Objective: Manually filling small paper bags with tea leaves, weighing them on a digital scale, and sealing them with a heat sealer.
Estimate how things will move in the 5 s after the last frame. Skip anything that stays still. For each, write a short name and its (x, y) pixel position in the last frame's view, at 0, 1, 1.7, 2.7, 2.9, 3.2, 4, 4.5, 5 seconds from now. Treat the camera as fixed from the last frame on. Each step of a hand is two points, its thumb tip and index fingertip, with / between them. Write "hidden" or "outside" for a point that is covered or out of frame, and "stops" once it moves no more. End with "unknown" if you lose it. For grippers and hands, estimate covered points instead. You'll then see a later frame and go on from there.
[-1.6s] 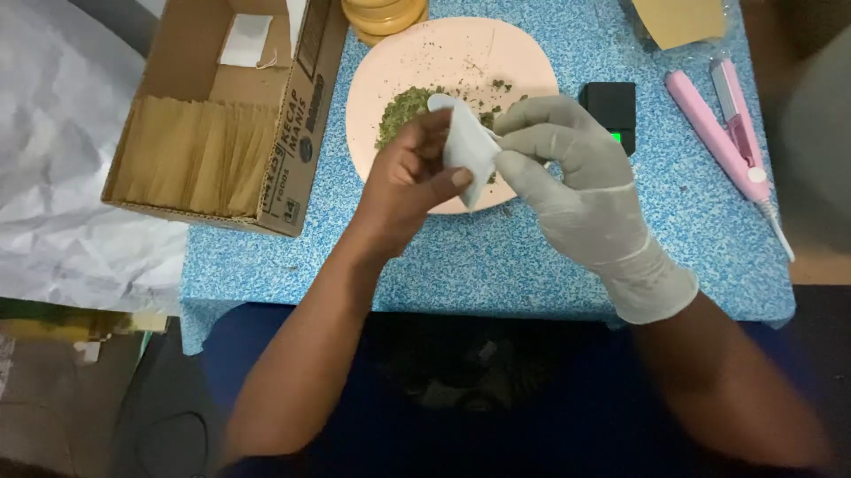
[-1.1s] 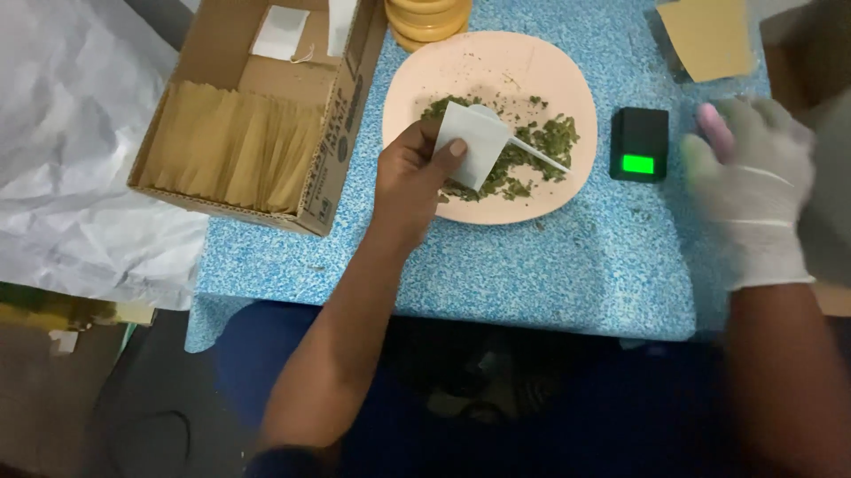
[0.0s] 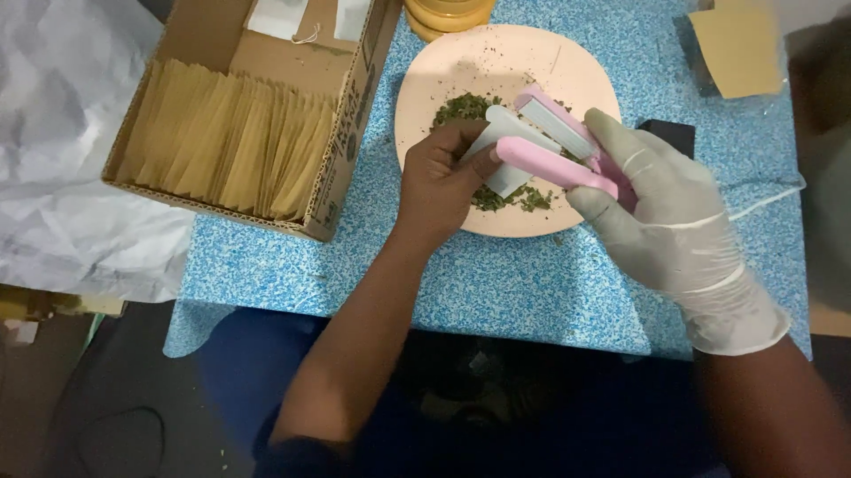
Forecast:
white tea bag: (508, 157) (515, 174) (512, 159) stops
pink heat sealer: (589, 166) (575, 164) (577, 157) (571, 161) stops
left hand: (498, 152)/(496, 130) (505, 160)/(504, 132) (501, 157)/(494, 125) (476, 163)/(488, 128) (479, 160)/(489, 130) stops
right hand: (572, 189)/(586, 130) (568, 181)/(580, 129) (570, 167)/(579, 130) (565, 172)/(578, 136) (564, 172)/(577, 137) (562, 173)/(573, 138) stops

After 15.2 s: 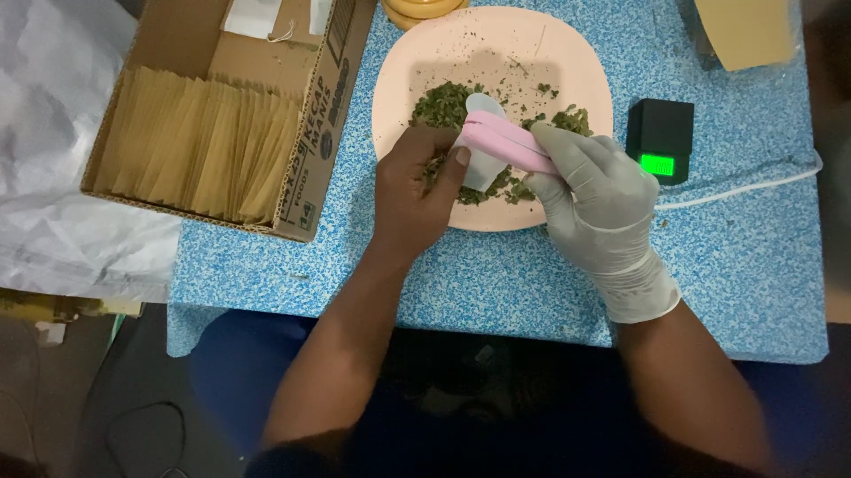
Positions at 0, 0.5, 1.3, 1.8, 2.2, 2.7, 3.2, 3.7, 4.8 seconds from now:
white tea bag: (481, 163) (483, 164) (482, 164) (483, 152) (481, 149) (479, 148) (479, 148) (480, 150) (448, 213)
pink heat sealer: (543, 155) (543, 155) (542, 155) (601, 125) (745, 106) (762, 136) (761, 146) (775, 150) (775, 150)
left hand: (462, 151)/(466, 139) (466, 155)/(462, 151) (463, 153)/(464, 149) (457, 150)/(462, 141) (457, 147)/(462, 140) (456, 147)/(462, 145) (455, 147)/(462, 140) (455, 148)/(460, 149) (431, 197)/(428, 190)
right hand: (530, 170)/(538, 132) (531, 168)/(540, 131) (529, 167)/(539, 129) (600, 125)/(624, 72) (734, 111)/(748, 120) (745, 145)/(768, 125) (741, 146)/(774, 150) (596, 149)/(593, 110) (482, 194)/(480, 158)

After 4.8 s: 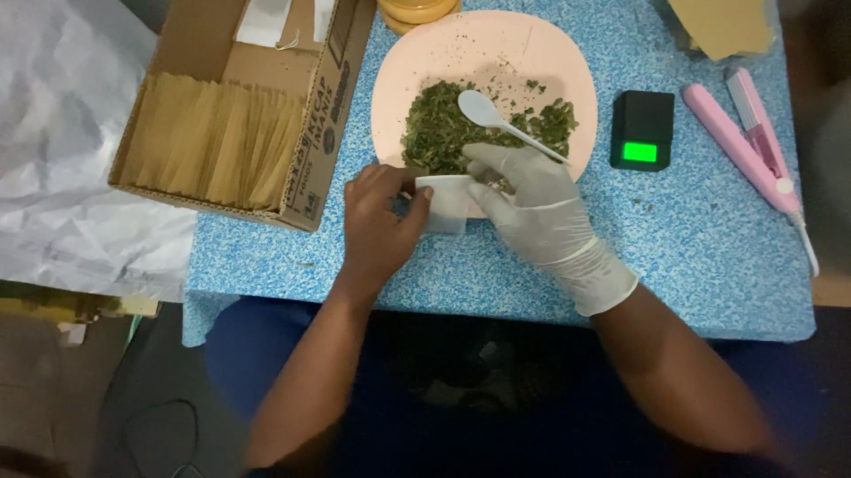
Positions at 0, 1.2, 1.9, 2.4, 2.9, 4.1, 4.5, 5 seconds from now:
brown paper pouch: (722, 20) hidden (512, 42) (532, 17) (523, 27) (512, 48) (519, 64) (514, 83)
left hand: (425, 186)/(422, 179) (561, 72)/(570, 58) (508, 52)/(502, 0) (501, 71)/(494, 26) (502, 71)/(496, 38) (497, 72)/(494, 49) (472, 71)/(473, 60) (453, 59)/(459, 63)
right hand: (472, 180)/(469, 147) (761, 29)/(775, 60) (538, 59)/outside (526, 79)/(544, 24) (514, 88)/(514, 51) (513, 92)/(503, 82) (534, 75)/(545, 25) (572, 61)/(601, 5)

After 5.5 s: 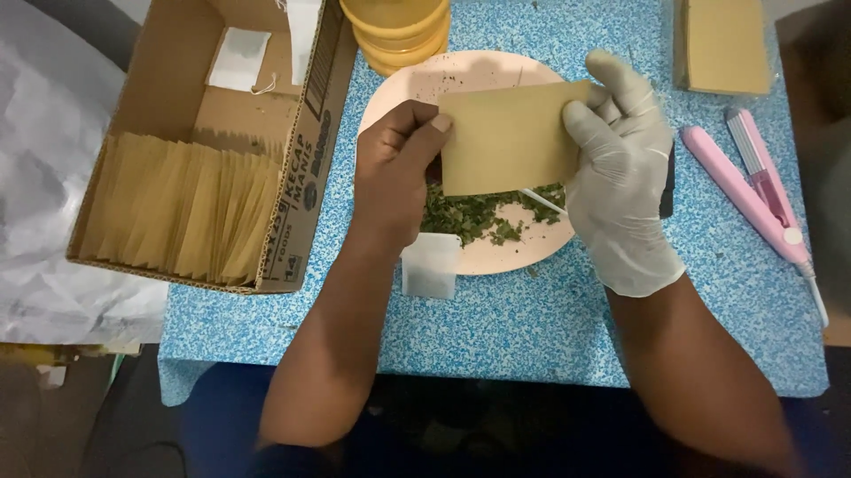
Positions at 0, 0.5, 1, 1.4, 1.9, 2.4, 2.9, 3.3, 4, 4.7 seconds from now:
brown paper pouch: (513, 138) (490, 111) (474, 98) (471, 99) (471, 93) (479, 93) (479, 92) (477, 96) (478, 96) (487, 118)
left hand: (442, 121)/(448, 133) (455, 124)/(458, 113) (491, 150)/(481, 123) (493, 154)/(480, 123) (494, 155)/(480, 125) (493, 154)/(484, 124) (495, 155)/(483, 138) (494, 155)/(484, 137) (493, 158)/(484, 137) (466, 136)/(452, 90)
right hand: (572, 110)/(595, 60) (505, 151)/(509, 123) (494, 167)/(497, 127) (490, 169)/(491, 128) (497, 168)/(495, 131) (498, 166)/(496, 132) (496, 167)/(495, 134) (499, 165)/(496, 133) (504, 162)/(498, 133) (506, 157)/(501, 129)

